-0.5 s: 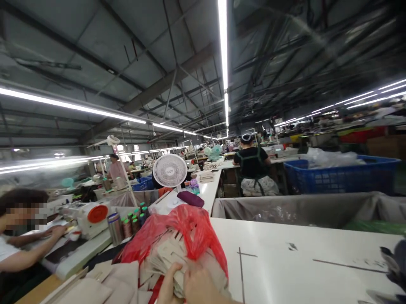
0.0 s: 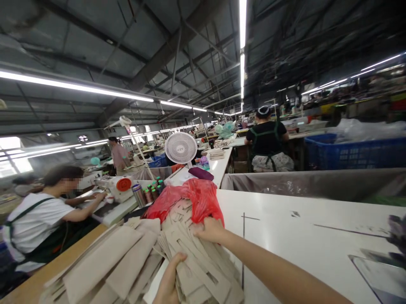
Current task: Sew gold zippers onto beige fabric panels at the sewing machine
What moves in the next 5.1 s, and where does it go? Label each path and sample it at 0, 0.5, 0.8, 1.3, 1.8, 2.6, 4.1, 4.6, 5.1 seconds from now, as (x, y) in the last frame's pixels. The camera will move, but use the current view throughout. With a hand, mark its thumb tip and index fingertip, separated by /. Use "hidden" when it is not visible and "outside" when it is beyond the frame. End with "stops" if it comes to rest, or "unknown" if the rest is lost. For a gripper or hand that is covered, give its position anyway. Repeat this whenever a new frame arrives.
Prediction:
stack of slotted beige fabric strips: (200, 260) (199, 292) outside outside outside outside outside outside outside
left hand: (189, 254)/(194, 253) (176, 268)/(181, 266) (185, 288)/(190, 283) outside/(205, 294) (227, 294)/(223, 278) outside/(226, 294) outside/(222, 293) outside/(217, 301) outside
right hand: (196, 234)/(204, 228) (198, 235)/(191, 231) (191, 224)/(186, 221) outside/(269, 291) outside/(276, 292) outside/(270, 282) (285, 286)/(273, 264) outside/(258, 277) outside/(267, 272)

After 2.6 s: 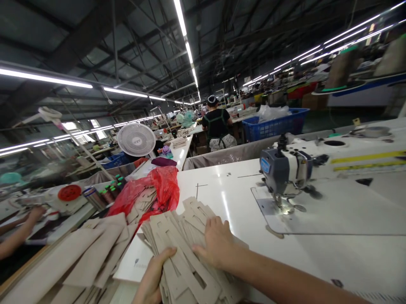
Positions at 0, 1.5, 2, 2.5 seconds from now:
stack of slotted beige fabric strips: (189, 253) (193, 256) (190, 262) (192, 260)
left hand: (178, 249)/(181, 243) (176, 252)/(178, 244) (173, 259)/(174, 250) (171, 263)/(173, 256)
right hand: (195, 246)/(208, 222) (214, 219)/(210, 211) (202, 262)/(200, 222) (210, 229)/(204, 216)

